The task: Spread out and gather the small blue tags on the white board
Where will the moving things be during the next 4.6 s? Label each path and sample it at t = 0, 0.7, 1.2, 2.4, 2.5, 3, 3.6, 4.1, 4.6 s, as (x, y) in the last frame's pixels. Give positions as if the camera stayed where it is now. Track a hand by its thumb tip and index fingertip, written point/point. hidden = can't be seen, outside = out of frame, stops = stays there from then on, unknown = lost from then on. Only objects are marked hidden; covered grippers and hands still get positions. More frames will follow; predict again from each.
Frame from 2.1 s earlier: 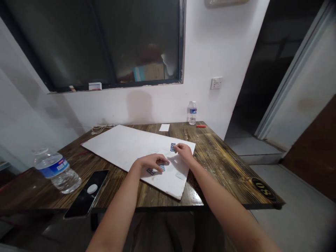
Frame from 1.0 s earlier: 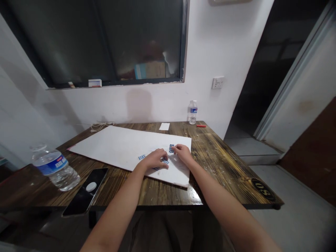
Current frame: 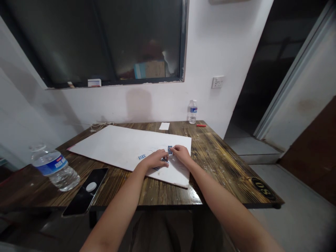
stack of small blue tags: (170, 150) (170, 148) (167, 148) (169, 147) (169, 148) (169, 148) (168, 148) (164, 147) (163, 146)
small blue tag: (164, 159) (166, 151) (166, 146) hidden hidden hidden hidden hidden hidden
small blue tag: (142, 157) (142, 157) (142, 157) hidden hidden (154, 147) (164, 146) hidden hidden
left hand: (168, 166)/(167, 162) (168, 152)/(169, 155) (167, 146)/(164, 144) (145, 156)/(147, 155) (145, 155)/(147, 153) (154, 149)/(158, 145) (166, 149)/(167, 144) (164, 146)/(162, 146) (164, 145)/(162, 142)

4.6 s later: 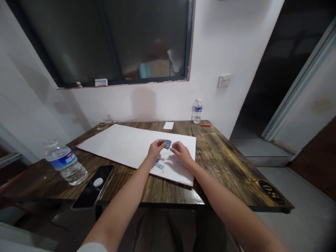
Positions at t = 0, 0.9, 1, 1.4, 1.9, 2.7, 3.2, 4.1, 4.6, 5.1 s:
small blue tag: (160, 166) (160, 166) (160, 166) (160, 166) (160, 166) (160, 166) (160, 166) (161, 168) (167, 156) (172, 145)
left hand: (168, 143)/(166, 141) (173, 150)/(172, 143) (173, 150)/(171, 145) (172, 148)/(168, 145) (173, 149)/(170, 148) (171, 147)/(168, 146) (164, 141)/(162, 140) (165, 142)/(163, 142) (166, 143)/(163, 142) (171, 147)/(169, 146)
right hand: (170, 149)/(171, 148) (171, 147)/(171, 148) (171, 148)/(171, 146) (171, 150)/(170, 146) (173, 148)/(172, 147) (171, 149)/(172, 146) (165, 159)/(167, 156) (161, 172)/(159, 170) (166, 167)/(159, 168) (174, 147)/(172, 148)

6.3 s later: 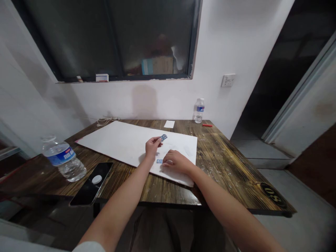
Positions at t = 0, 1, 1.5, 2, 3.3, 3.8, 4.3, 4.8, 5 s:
stack of small blue tags: (163, 138) (165, 139) (166, 139) (167, 140) (172, 144) (168, 140) stops
small blue tag: (160, 161) (161, 162) (163, 164) hidden (174, 142) hidden hidden hidden hidden
left hand: (162, 138)/(161, 137) (165, 139)/(163, 139) (165, 140)/(163, 139) (166, 140)/(164, 140) (172, 144)/(172, 144) (167, 140)/(165, 139) stops
right hand: (163, 165)/(163, 165) (167, 163)/(161, 163) (165, 166)/(161, 166) (167, 164)/(160, 162) (173, 145)/(173, 145) (171, 154)/(170, 145) (173, 156)/(169, 150) (175, 155)/(169, 152) (176, 153)/(170, 150)

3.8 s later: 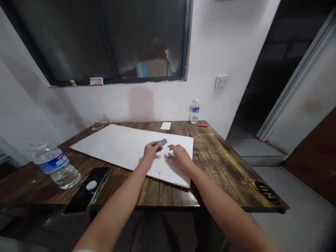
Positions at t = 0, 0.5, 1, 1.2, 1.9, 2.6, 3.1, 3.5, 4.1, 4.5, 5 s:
stack of small blue tags: (164, 142) (164, 142) (163, 142) (163, 143) (167, 146) (169, 148) (166, 146) stops
left hand: (163, 142)/(161, 142) (163, 143)/(161, 142) (162, 143)/(161, 142) (163, 143)/(161, 142) (167, 147)/(166, 146) (170, 150)/(169, 148) (165, 146)/(164, 144) stops
right hand: (168, 156)/(167, 147) (170, 158)/(165, 153) (171, 157)/(165, 154) (172, 155)/(166, 152) (172, 149)/(168, 147) (171, 149)/(171, 149) (173, 162)/(168, 159) (173, 160)/(167, 159) (174, 161)/(167, 159) stops

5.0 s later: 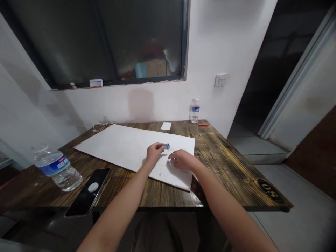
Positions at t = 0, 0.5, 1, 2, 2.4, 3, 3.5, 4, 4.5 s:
left hand: (165, 147)/(165, 145) (165, 147)/(165, 145) (166, 147)/(165, 146) (172, 151)/(172, 149) (171, 149)/(171, 148) (169, 147)/(169, 145) (168, 146)/(166, 143) stops
right hand: (177, 163)/(168, 160) (174, 161)/(168, 159) (174, 162)/(168, 159) (173, 149)/(174, 151) (172, 148)/(175, 145) (171, 150)/(170, 146) (174, 152)/(175, 148) (178, 160)/(179, 161) (179, 159)/(179, 161)

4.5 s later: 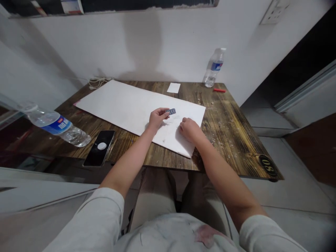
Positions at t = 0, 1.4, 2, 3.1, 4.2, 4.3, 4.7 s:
stack of small blue tags: (172, 111) (175, 118) (175, 116) (176, 118) (175, 118) (174, 118) (177, 117)
left hand: (170, 113)/(169, 110) (175, 119)/(174, 116) stops
right hand: (181, 127)/(181, 129) (184, 137)/(181, 131) (182, 137)/(180, 130) (183, 136)/(180, 133) (177, 120)/(176, 120) (177, 120)/(175, 120) (178, 117)/(175, 113)

